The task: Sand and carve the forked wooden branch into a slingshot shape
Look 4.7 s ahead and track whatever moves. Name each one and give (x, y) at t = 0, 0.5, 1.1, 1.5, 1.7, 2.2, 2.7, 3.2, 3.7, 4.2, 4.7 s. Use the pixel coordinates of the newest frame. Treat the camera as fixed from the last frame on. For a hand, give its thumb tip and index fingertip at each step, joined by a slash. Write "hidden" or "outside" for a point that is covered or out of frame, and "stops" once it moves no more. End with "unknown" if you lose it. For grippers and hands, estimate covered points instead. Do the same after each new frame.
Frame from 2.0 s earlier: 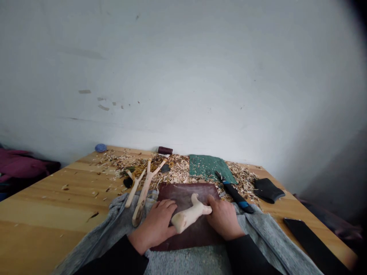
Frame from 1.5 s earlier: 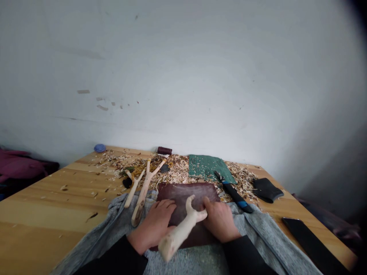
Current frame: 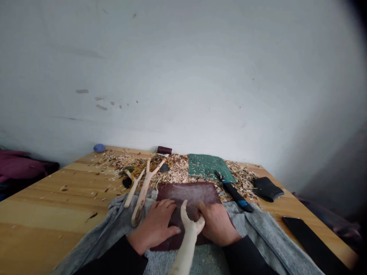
thick pale forked wooden branch: (189, 238) (193, 233) (193, 237) (189, 237) (189, 246) (192, 241) (189, 233) (204, 239) (202, 242) (192, 236) (199, 239)
right hand: (199, 215)/(201, 215) (204, 208)/(204, 209) (197, 215)/(198, 216) (199, 212)/(201, 214) (193, 219)/(195, 221) (197, 215)/(199, 217) (204, 209)/(203, 209) (194, 217)/(196, 220) (193, 219)/(195, 223) (200, 213)/(200, 214) (199, 214)/(200, 216)

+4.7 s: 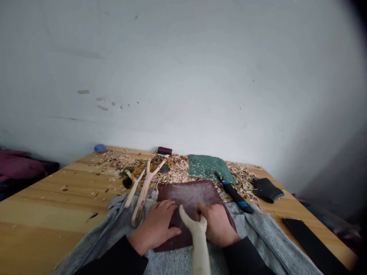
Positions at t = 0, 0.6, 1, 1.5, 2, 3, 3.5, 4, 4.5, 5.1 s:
thick pale forked wooden branch: (199, 239) (205, 239) (196, 234) (192, 226) (206, 235) (206, 234) (199, 223) (213, 194) (206, 184) (210, 180)
right hand: (199, 215)/(200, 216) (196, 217)/(198, 220) (200, 213)/(202, 215) (205, 208)/(205, 209) (199, 214)/(200, 215) (198, 216)/(199, 217) (203, 209)/(204, 209) (197, 204)/(202, 213) (197, 206)/(203, 213) (194, 206)/(201, 218)

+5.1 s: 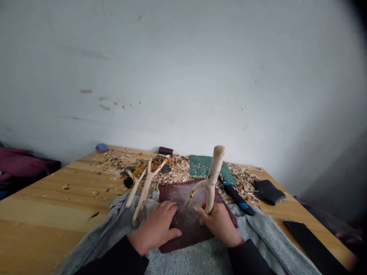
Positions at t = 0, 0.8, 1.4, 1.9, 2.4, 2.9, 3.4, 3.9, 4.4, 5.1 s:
thick pale forked wooden branch: (211, 181) (190, 187) (223, 178) (235, 185) (224, 192) (229, 198) (241, 193) (255, 197) (236, 198) (240, 197)
right hand: (195, 206)/(202, 219) (185, 221)/(193, 226) (203, 201)/(209, 213) (205, 197)/(210, 211) (192, 210)/(196, 221) (192, 215)/(196, 224) (204, 202)/(208, 212) (210, 196)/(213, 206) (195, 209)/(196, 218) (198, 205)/(202, 215)

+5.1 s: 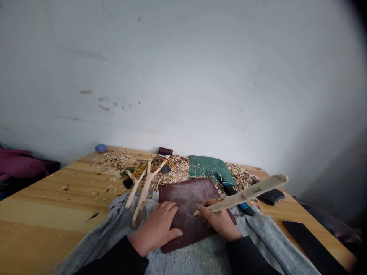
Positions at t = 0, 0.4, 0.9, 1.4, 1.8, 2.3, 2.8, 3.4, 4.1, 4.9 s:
thick pale forked wooden branch: (240, 197) (238, 202) (240, 197) (241, 197) (241, 198) (241, 199) (241, 198) (242, 199) (246, 197) (238, 187)
right hand: (198, 205)/(202, 215) (194, 212)/(198, 219) (200, 206)/(202, 214) (200, 206)/(202, 215) (200, 207)/(201, 214) (200, 208)/(202, 215) (200, 208)/(203, 215) (200, 208)/(203, 215) (207, 203)/(209, 210) (208, 206)/(211, 211)

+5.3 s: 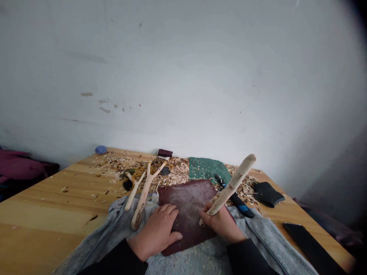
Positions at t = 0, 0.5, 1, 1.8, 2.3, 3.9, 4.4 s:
thick pale forked wooden branch: (229, 189) (225, 191) (223, 190) (241, 182) (218, 206) (168, 246) (169, 245)
maroon sandpaper sheet: (192, 215) (192, 215) (192, 216) (194, 209) (189, 224) stops
left hand: (179, 234)/(181, 215) (181, 235)/(182, 217) (187, 247)/(187, 225) (183, 238)/(185, 241) (190, 265)/(188, 262) (184, 231)/(190, 212) (185, 234)/(188, 212)
right hand: (204, 214)/(206, 219) (201, 223)/(202, 226) (203, 223)/(205, 223) (228, 192)/(231, 199) (205, 211)/(201, 205) (189, 242)/(173, 215) (191, 238)/(175, 214)

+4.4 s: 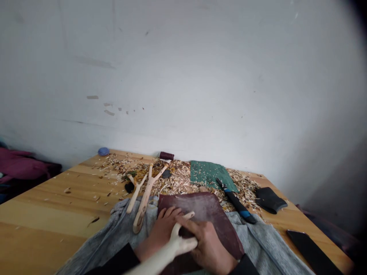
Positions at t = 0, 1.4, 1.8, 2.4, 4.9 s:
thick pale forked wooden branch: (171, 249) (177, 232) (174, 237) (177, 235) (176, 228)
left hand: (186, 239)/(190, 216) (189, 245)/(191, 215) stops
right hand: (193, 243)/(177, 217) (205, 229)/(191, 205) (202, 234)/(186, 209) (203, 234)/(187, 208) (201, 232)/(188, 205)

